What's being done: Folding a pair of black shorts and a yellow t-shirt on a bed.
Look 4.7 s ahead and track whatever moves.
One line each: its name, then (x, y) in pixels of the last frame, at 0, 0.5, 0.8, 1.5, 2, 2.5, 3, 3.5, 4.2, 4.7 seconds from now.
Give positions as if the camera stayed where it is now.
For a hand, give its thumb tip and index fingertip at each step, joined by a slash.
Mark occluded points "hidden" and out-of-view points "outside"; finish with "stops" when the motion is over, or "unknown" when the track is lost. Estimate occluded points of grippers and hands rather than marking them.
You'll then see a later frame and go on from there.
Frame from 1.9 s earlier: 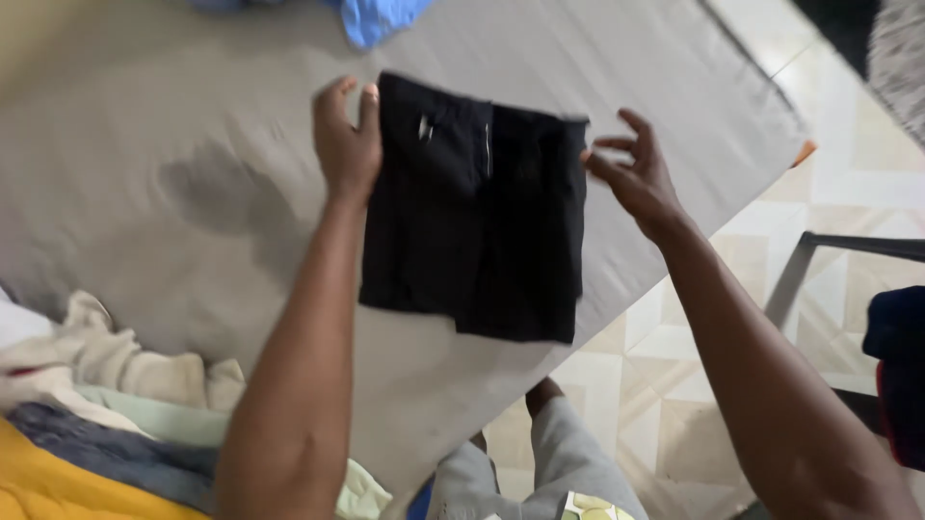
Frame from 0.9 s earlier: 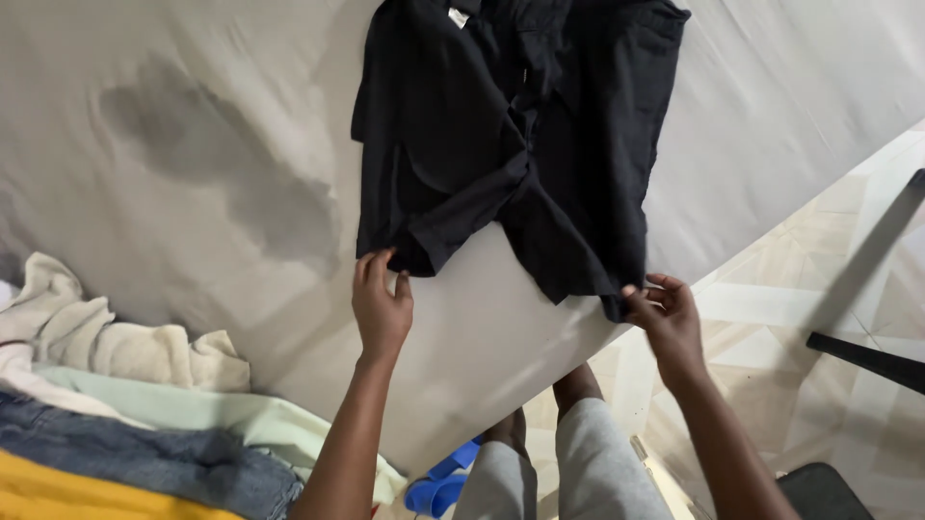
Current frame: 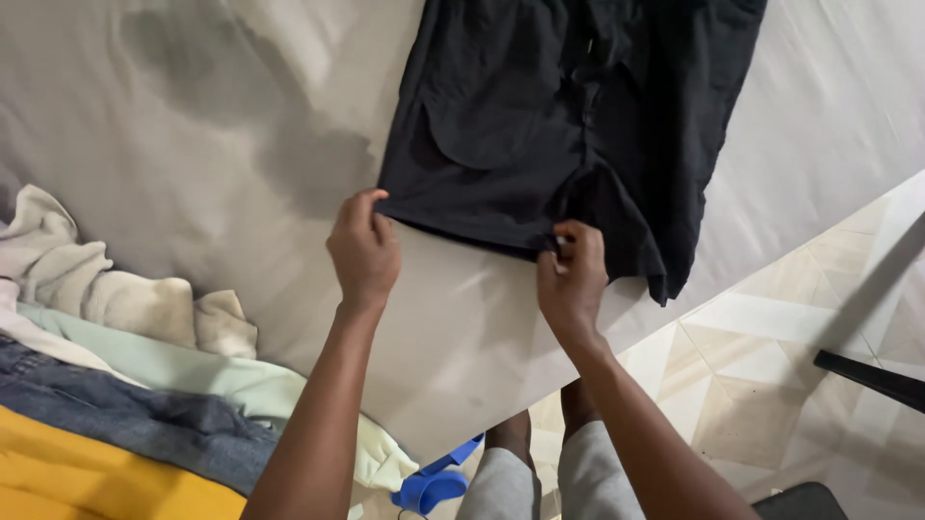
black shorts: (571, 108) (564, 125) (565, 130) (601, 127) (609, 126) (603, 126) (603, 133) (593, 136) (612, 134) (637, 137)
left hand: (371, 212)/(378, 191) (362, 234)/(374, 217) (390, 232)/(390, 219) (598, 266)/(603, 241) (585, 276)/(592, 255) (567, 286)/(566, 280) (572, 286)/(560, 286) (620, 51)/(594, 55) (623, 22)/(606, 6) (831, 27)/(808, 6)
right hand: (550, 250)/(555, 227) (527, 269)/(547, 256) (507, 276)/(511, 282) (655, 290)/(705, 247) (669, 306)/(730, 264) (725, 301)/(729, 286) (766, 317)/(758, 290) (755, 53)/(772, 61) (765, 49)/(791, 55) (771, 63)/(788, 44)

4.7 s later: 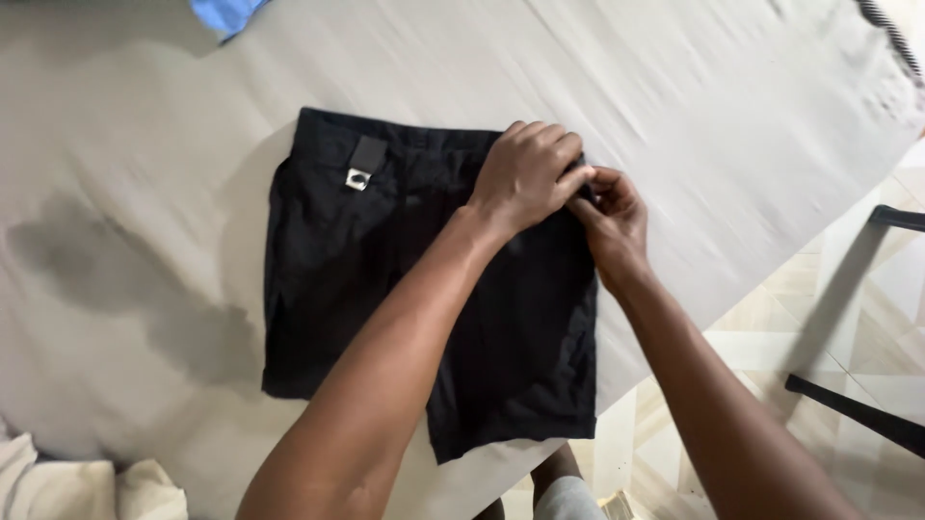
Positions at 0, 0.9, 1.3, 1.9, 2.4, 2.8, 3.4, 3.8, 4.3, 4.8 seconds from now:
black shorts: (455, 296) (420, 250) (445, 274) (449, 279) (435, 300) (438, 297) (450, 459) outside outside outside
left hand: (593, 176)/(573, 154) (568, 147)/(529, 163) (561, 119)/(540, 149) (426, 145)/(411, 103) (311, 167)/(299, 152) (293, 198)/(309, 182) (162, 372)/(189, 345) outside outside outside
right hand: (567, 195)/(579, 173) (558, 195)/(566, 180) (548, 195)/(555, 177) (569, 149)/(574, 144) (569, 168)/(574, 162) (576, 153)/(594, 142) (713, 288)/(672, 265) outside outside outside

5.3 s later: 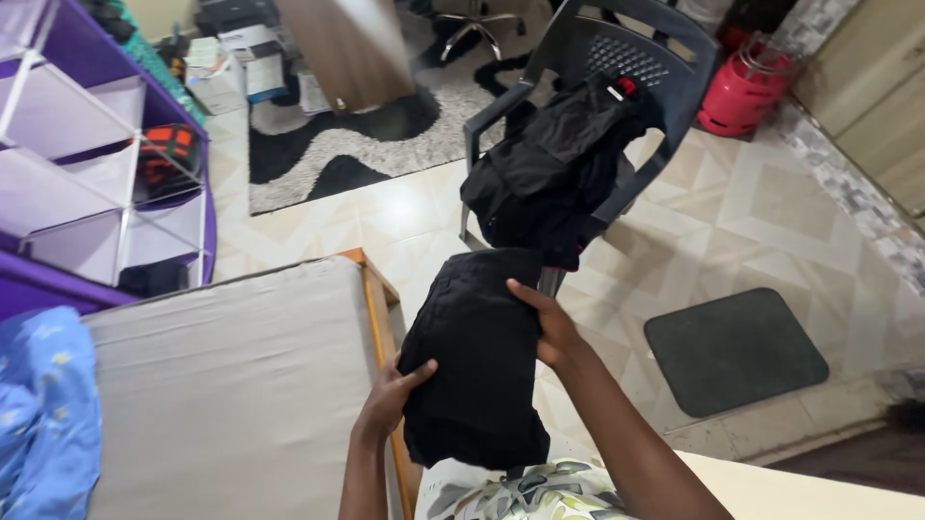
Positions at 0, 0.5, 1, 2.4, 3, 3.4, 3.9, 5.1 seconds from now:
black shorts: (474, 361) (534, 221) (582, 155) (597, 150) hidden hidden hidden hidden
left hand: (434, 365)/(436, 346) (499, 244)/(498, 239) (546, 177)/(535, 171) (511, 240)/(503, 234) outside outside outside outside
right hand: (512, 283)/(488, 283) (577, 216)/(581, 209) (630, 143)/(633, 142) (534, 189)/(524, 201) (394, 474)/(387, 488) outside outside outside

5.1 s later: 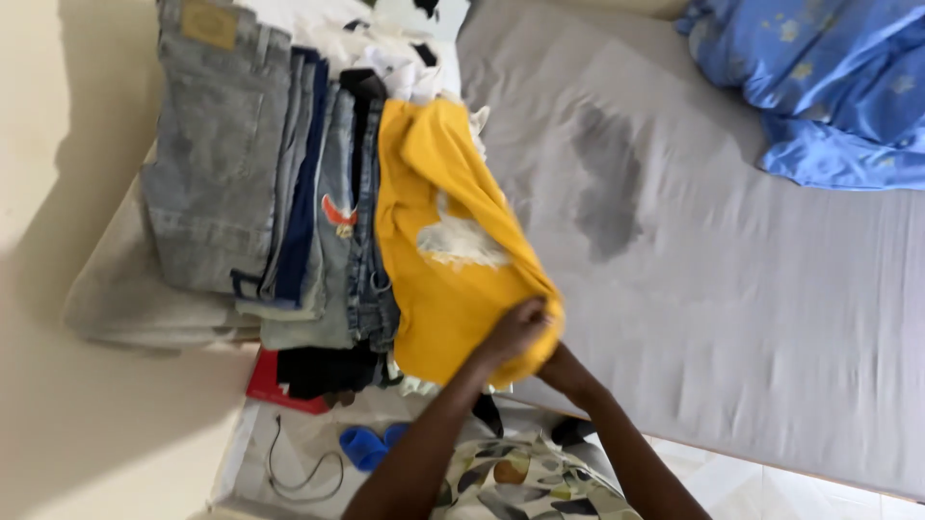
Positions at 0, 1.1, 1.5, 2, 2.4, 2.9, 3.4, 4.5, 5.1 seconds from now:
yellow t-shirt: (455, 253) (844, 330) (726, 342) (734, 344) (787, 447) (781, 382) (749, 375) (752, 444) (790, 357)
left hand: (552, 319)/(553, 315) (873, 336)/(866, 321) (757, 357)/(732, 339) (773, 307)/(779, 299) (824, 414)/(846, 416) (803, 412)/(823, 387) (775, 432)/(820, 392) (778, 438)/(755, 447) (886, 304)/(857, 294)
right hand: (522, 360)/(521, 336) (864, 350)/(855, 325) (779, 351)/(747, 346) (780, 384)/(785, 374) (786, 381)/(790, 364) (845, 385)/(819, 359) (842, 390)/(817, 364) (813, 461)/(800, 426) (853, 381)/(841, 350)

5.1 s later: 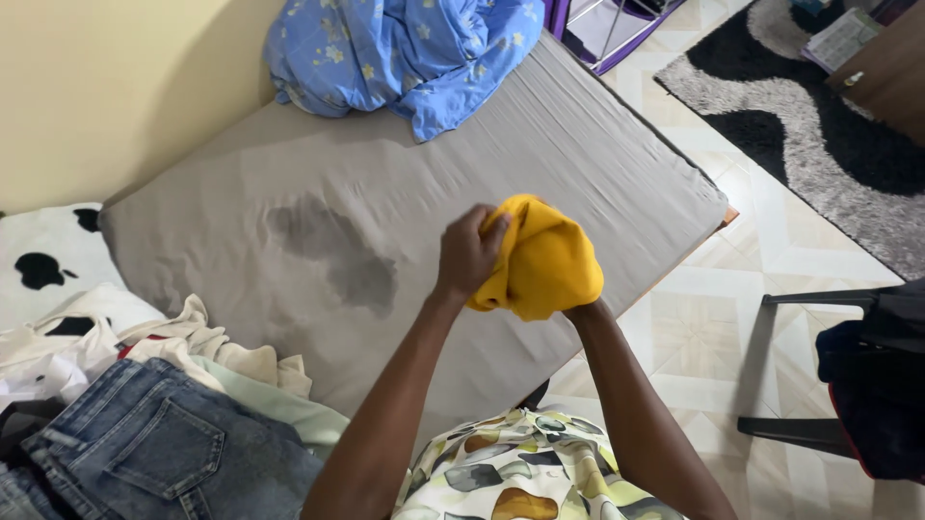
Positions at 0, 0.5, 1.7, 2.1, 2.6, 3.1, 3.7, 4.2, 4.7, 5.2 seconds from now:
yellow t-shirt: (538, 260) (542, 283) (530, 296) (479, 307) (482, 290) (460, 343) (486, 331) (482, 281) (485, 295) (520, 293)
left hand: (511, 217)/(500, 219) (572, 266)/(579, 266) (610, 348)/(617, 326) (528, 340)/(536, 317) (510, 364)/(519, 339) (473, 350)/(483, 323) (499, 319)/(511, 294) (455, 287)/(471, 266) (448, 276)/(458, 270) (436, 234)/(449, 238)
right hand: (565, 251)/(547, 233) (533, 245)/(517, 226) (559, 225)/(586, 233) (542, 263)/(564, 257) (540, 320)/(548, 300) (550, 322)/(555, 306) (561, 289)/(552, 292) (619, 251)/(624, 244) (533, 267)/(523, 282) (533, 280)/(515, 278)

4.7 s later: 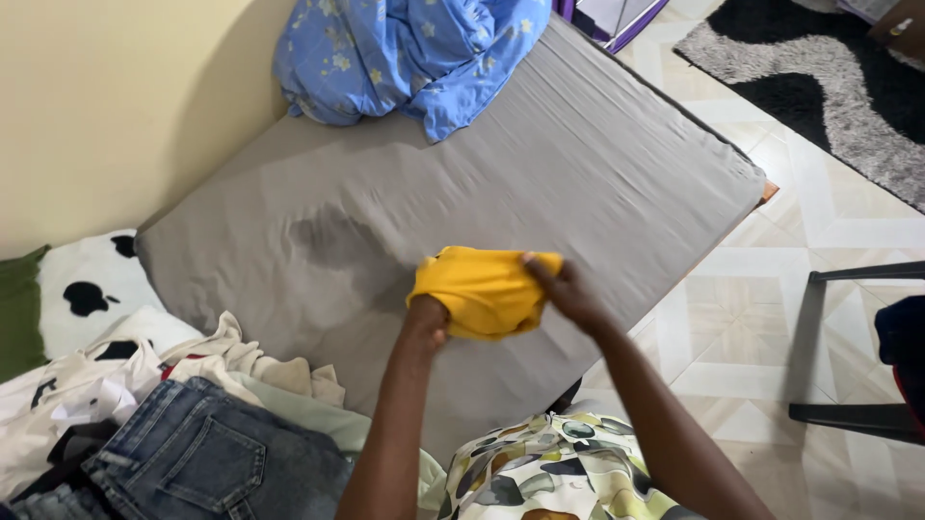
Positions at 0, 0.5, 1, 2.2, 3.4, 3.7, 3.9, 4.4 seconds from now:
yellow t-shirt: (484, 292) (515, 288) (510, 286) (517, 278) (497, 302) (485, 301) (498, 293) (520, 241)
left hand: (446, 276)/(457, 268) (421, 238)/(436, 240) (370, 238)/(374, 223) (507, 282)/(497, 237) (486, 229)/(489, 218) (471, 227)/(474, 223) (466, 238)/(462, 226) (410, 137)/(416, 139)
right hand: (528, 259)/(521, 275) (527, 274)/(510, 272) (587, 253)/(562, 260) (577, 253)/(548, 239) (551, 303)/(564, 273) (549, 324)/(546, 283) (573, 286)/(580, 272) (602, 222)/(613, 210)

